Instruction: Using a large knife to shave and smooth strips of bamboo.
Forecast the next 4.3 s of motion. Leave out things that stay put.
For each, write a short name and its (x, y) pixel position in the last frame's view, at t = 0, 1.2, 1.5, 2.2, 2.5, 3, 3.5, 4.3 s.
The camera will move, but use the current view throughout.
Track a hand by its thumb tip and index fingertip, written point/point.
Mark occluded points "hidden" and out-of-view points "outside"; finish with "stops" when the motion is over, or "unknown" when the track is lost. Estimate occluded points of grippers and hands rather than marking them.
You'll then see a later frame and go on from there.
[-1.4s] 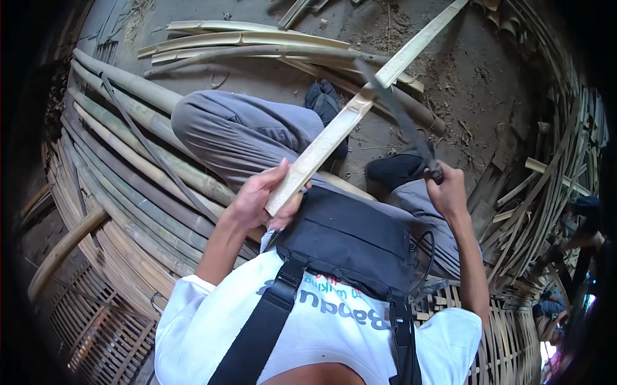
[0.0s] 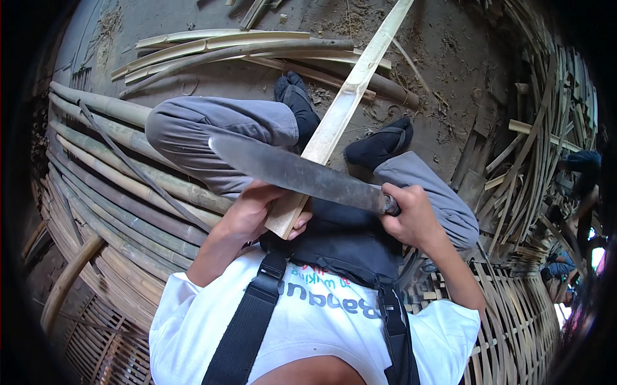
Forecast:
large knife: (308, 178) (298, 154) (296, 153) (316, 115) (317, 113) (440, 82) (390, 112) (329, 104)
split bamboo strip with pale inner face: (349, 96) (337, 80) (338, 84) (346, 88) (338, 87) (337, 77) outside (334, 20)
left hand: (289, 167)/(311, 187) (285, 164)/(295, 178) (288, 166)/(294, 178) (302, 171)/(310, 174) (294, 168)/(304, 173) (261, 159)/(289, 163) (280, 57)/(284, 71) (310, 45)/(325, 60)
right hand: (390, 205)/(387, 191) (373, 183)/(372, 174) (365, 177)/(367, 168) (388, 154)/(386, 149) (389, 145)/(388, 139) (433, 119)/(436, 129) (392, 157)/(398, 160) (382, 144)/(393, 145)

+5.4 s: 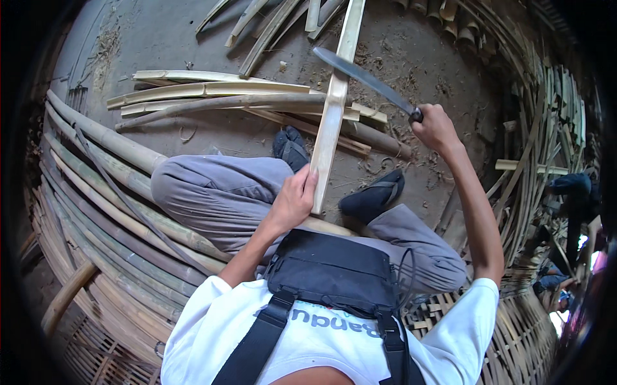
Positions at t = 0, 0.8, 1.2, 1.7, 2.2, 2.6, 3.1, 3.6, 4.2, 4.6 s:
large knife: (371, 83) (312, 84) (296, 132) (311, 100) (355, 26) (362, 13) (350, 4) (312, 90) (340, 126) (357, 114)
split bamboo strip with pale inner face: (339, 82) (309, 61) (305, 66) (310, 68) (301, 81) (287, 81) (297, 79) (264, 107) (283, 133) (298, 156)
left hand: (313, 172)/(316, 175) (271, 185)/(281, 179) (269, 180)/(279, 173) (278, 200)/(289, 188) (257, 220)/(267, 206) (227, 230)/(236, 227) (220, 246)/(228, 240) (183, 281)/(183, 261) (263, 177)/(265, 169) (256, 208)/(257, 201)
right hand: (412, 129)/(415, 128) (361, 100)/(365, 101) (343, 129)/(346, 121) (365, 115)/(368, 116) (381, 63)/(382, 68) (392, 50)/(394, 55) (381, 33)/(386, 37) (357, 114)/(360, 112) (372, 164)/(373, 161) (375, 150)/(378, 150)

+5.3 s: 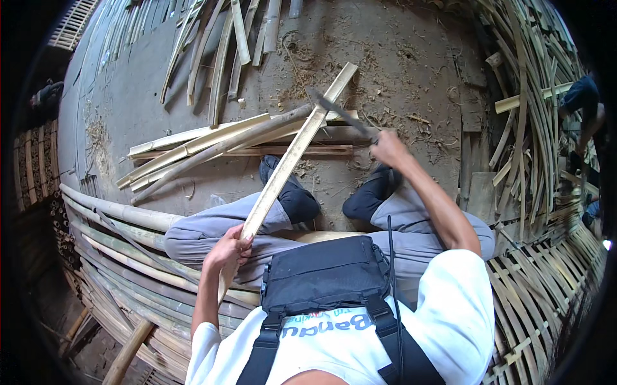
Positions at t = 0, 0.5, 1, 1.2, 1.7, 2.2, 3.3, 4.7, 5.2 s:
large knife: (347, 117) (355, 117) (363, 89) (376, 89) (369, 97) (364, 112) (439, 97) (369, 150) (395, 123)
split bamboo strip with pale inner face: (278, 181) (277, 177) (281, 172) (283, 172) (279, 174) (261, 211) (173, 174) (185, 50) (185, 50)
left hand: (254, 242)/(252, 236) (253, 242)/(251, 236) (251, 244)/(249, 240) (252, 244)/(250, 240) (253, 243)/(251, 238) (248, 250)/(249, 246) (153, 235)/(147, 221) (164, 243)/(150, 225) (201, 229)/(194, 217)
right hand: (375, 150)/(377, 148) (380, 132)/(384, 130) (382, 119)/(384, 116) (390, 123)/(393, 120) (393, 127)/(397, 124) (398, 142)/(403, 134) (451, 157)/(444, 172) (401, 174)/(409, 165) (434, 157)/(444, 149)

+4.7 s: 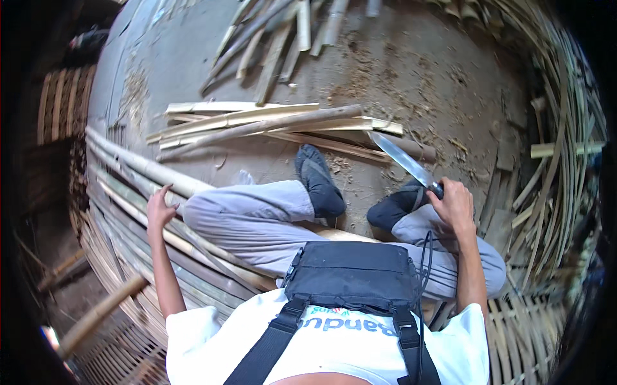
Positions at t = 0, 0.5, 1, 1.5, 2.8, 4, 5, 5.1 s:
large knife: (407, 163) (437, 142) (434, 155) (413, 131) (446, 115) (403, 194) (377, 152) (377, 149)
gray-brown bamboo strip: (260, 126) (260, 126) (257, 128) (299, 131) (212, 75) (318, 201) stops
left hand: (182, 206)/(173, 185) (224, 201)/(220, 187) (236, 140)/(231, 125) (252, 137)/(249, 134) (167, 164)/(193, 137) (313, 225)/(305, 216) (320, 225)/(324, 208) (321, 223)/(325, 206)
right hand: (432, 193)/(441, 186) (467, 183)/(477, 178) (467, 207)/(477, 200) (450, 188)/(461, 180) (457, 216)/(466, 210) (425, 234)/(434, 228) (412, 190)/(412, 178) (413, 190)/(413, 177)

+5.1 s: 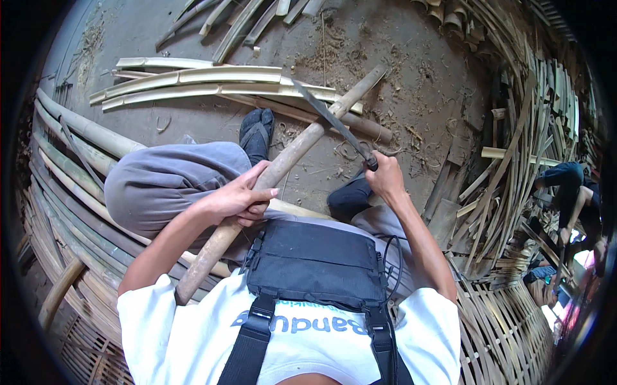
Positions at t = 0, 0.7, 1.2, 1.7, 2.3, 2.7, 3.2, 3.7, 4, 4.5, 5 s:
large knife: (335, 124) (357, 123) (338, 116) (363, 126) (324, 134) (361, 108) (362, 127) (336, 137) (332, 139) (374, 136) (405, 122)
gray-brown bamboo strip: (273, 175) (276, 180) (277, 175) (284, 177) (284, 175) (288, 172) (287, 177) stops
left hand: (279, 194)/(282, 176) (281, 204)/(283, 185) (274, 199)/(281, 174) (275, 207)/(290, 184) (274, 214)/(288, 189) (273, 218)/(284, 193) (285, 205)/(286, 191) (285, 208)/(287, 192) (284, 206)/(283, 192) (280, 202)/(280, 183) (283, 206)/(283, 187)
right hand: (368, 169)/(369, 156) (380, 163)/(382, 156) (362, 171)/(362, 162) (375, 166)/(376, 154) (371, 166)/(372, 161) (386, 141)/(389, 137) (383, 162)/(384, 153) (381, 172)/(383, 162) (385, 172)/(384, 160) (389, 163)/(392, 158) (402, 149)/(405, 148)

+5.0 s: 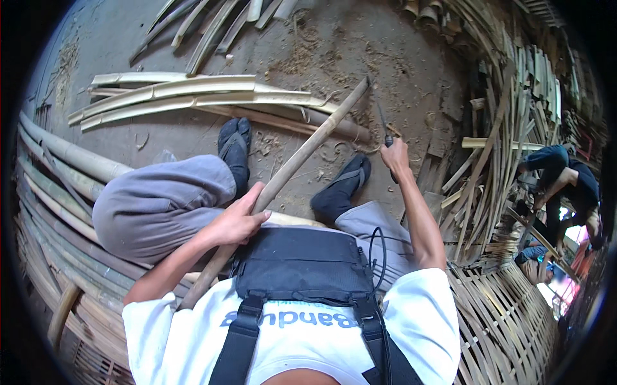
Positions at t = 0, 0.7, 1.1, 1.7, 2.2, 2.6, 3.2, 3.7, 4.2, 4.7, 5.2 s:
large knife: (383, 120) (373, 117) (345, 111) (368, 114) (365, 117) (379, 113) (373, 131) (383, 143) (366, 109) (351, 117) (362, 114)
gray-brown bamboo strip: (270, 192) (275, 182) (265, 195) (267, 182) (268, 186) (246, 194) (255, 187) (266, 169) (263, 172) (264, 171) (261, 178)
left hand: (266, 216)/(265, 197) (270, 219)/(271, 202) (264, 224)/(265, 209) (253, 228)/(257, 200) (256, 229)/(259, 201) (262, 205)/(269, 179) (245, 215)/(249, 210) (244, 216)/(252, 207) (241, 212)/(248, 211) (226, 201)/(244, 209) (243, 220)/(246, 215)
right hand: (381, 147)/(384, 146) (383, 145)/(385, 145) (366, 146)/(368, 140) (374, 147)/(377, 144) (382, 149)/(384, 146) (382, 141)/(385, 140) (380, 158)/(382, 159) (377, 159)/(379, 162) (372, 137)/(373, 137) (368, 145)/(370, 146) (376, 143)/(376, 139)

